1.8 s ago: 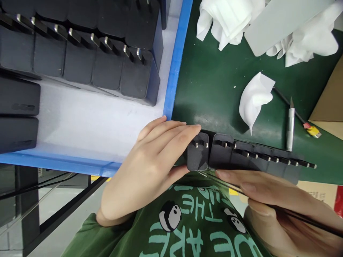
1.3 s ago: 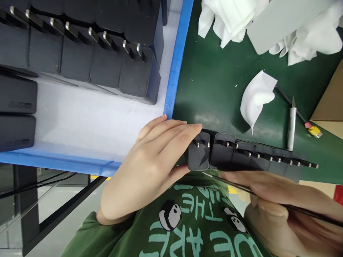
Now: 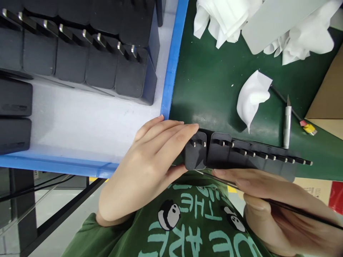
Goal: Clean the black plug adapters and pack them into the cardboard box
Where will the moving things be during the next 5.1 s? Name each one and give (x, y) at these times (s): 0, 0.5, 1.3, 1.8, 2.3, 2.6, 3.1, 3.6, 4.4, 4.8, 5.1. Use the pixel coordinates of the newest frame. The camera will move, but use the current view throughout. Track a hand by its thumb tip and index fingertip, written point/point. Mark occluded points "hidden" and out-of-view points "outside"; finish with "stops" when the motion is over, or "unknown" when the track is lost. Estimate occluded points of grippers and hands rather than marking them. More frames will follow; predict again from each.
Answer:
black plug adapter: (196, 151) (196, 150) (196, 151) (196, 151) (193, 157) stops
black tweezers: (273, 202) (277, 203) (278, 204) (277, 206) (302, 226) (293, 224) (286, 227) (287, 226) (286, 224) (284, 224) (283, 224)
left hand: (177, 158)/(189, 132) (178, 158)/(189, 132) (178, 157)/(191, 132) (179, 158)/(188, 132) (176, 160)/(190, 147) (174, 156)/(193, 142) (173, 156)/(195, 140) (176, 156)/(186, 141) (177, 155)/(193, 142) (177, 155)/(187, 143) (178, 156)/(186, 143)
right hand: (228, 192)/(223, 186) (232, 191)/(227, 187) (228, 193)/(224, 187) (236, 192)/(228, 187) (233, 195)/(253, 202) (227, 194)/(242, 203) (221, 192)/(227, 201) (220, 193)/(229, 203) (220, 195)/(231, 204) (218, 194)/(227, 204) (220, 196)/(229, 206)

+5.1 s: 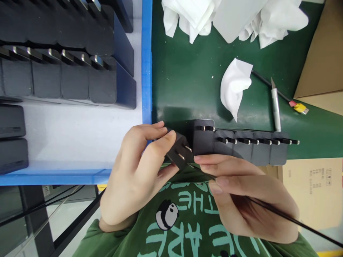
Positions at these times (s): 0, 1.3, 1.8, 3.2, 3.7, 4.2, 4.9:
black tweezers: (263, 204) (262, 204) (251, 225) (260, 210) (259, 210) stops
left hand: (165, 153)/(167, 139) (165, 154)/(166, 138) (166, 153)/(166, 138) (165, 151)/(168, 138) (164, 151)/(179, 131) (165, 152)/(179, 131) (164, 151)/(168, 137)
right hand: (209, 186)/(208, 194) (208, 184)/(207, 191) (215, 202)/(202, 190) (211, 183)/(206, 189) (212, 184)/(207, 188) stops

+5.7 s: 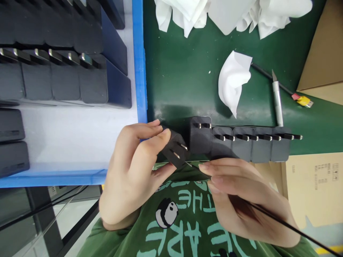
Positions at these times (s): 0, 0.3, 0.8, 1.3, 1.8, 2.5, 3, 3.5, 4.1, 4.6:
black plug adapter: (175, 148) (175, 148) (175, 148) (173, 155) (174, 154) (175, 155) (175, 154) (176, 157) stops
black tweezers: (257, 207) (258, 208) (233, 213) (212, 218) (207, 208) (202, 202) (240, 226) (246, 220) (255, 212) (253, 213)
left hand: (164, 151)/(161, 136) (163, 150)/(162, 137) (163, 151)/(174, 131) (170, 162)/(161, 138) (168, 157)/(170, 140) (166, 157)/(169, 142) (164, 157)/(168, 142) (165, 159)/(169, 144) (164, 160)/(166, 149) (163, 160)/(170, 153)

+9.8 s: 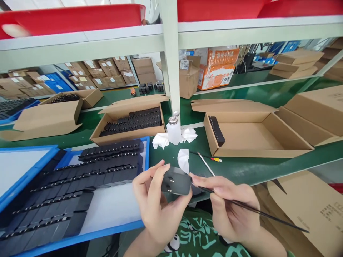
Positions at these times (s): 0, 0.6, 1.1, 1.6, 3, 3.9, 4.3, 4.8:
black tweezers: (251, 208) (238, 192) (242, 200) (243, 199) (211, 193) (207, 181) (208, 179) (205, 178)
left hand: (173, 178)/(165, 168) (170, 175)/(160, 165) (169, 178)/(159, 166) (170, 178)/(161, 166) (182, 190)/(173, 166) (181, 186)/(175, 164) (182, 186)/(176, 164) (184, 189)/(176, 167)
right hand: (209, 196)/(209, 193) (202, 187)/(202, 182) (202, 191)/(204, 188) (203, 191)/(207, 190) (180, 189)/(183, 186) (184, 192)/(185, 182) stops

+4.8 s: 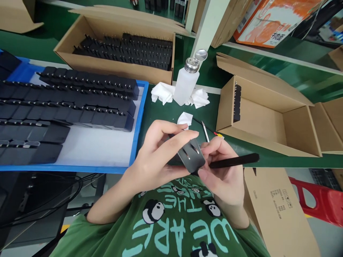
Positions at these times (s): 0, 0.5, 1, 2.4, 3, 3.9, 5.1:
black plug adapter: (190, 155) (191, 157) (192, 158) (192, 154) (191, 156) (163, 155) (158, 152)
black tweezers: (228, 163) (227, 162) (229, 161) (228, 158) (226, 160) (242, 172) (218, 142)
row of black plug adapters: (190, 160) (190, 160) (190, 160) (190, 160) (190, 160) (190, 160) (183, 153)
left hand: (188, 164)/(193, 137) (192, 165)/(196, 139) (195, 163)/(197, 140) (195, 161)/(197, 137) (193, 161)/(194, 139) (162, 164)/(167, 136) (156, 163)/(159, 142)
right hand: (188, 170)/(196, 159) (192, 169)/(199, 161) (191, 172)/(201, 161) (190, 168)/(200, 159) (190, 170)/(199, 160) (213, 165)/(206, 157) (175, 167)/(178, 143)

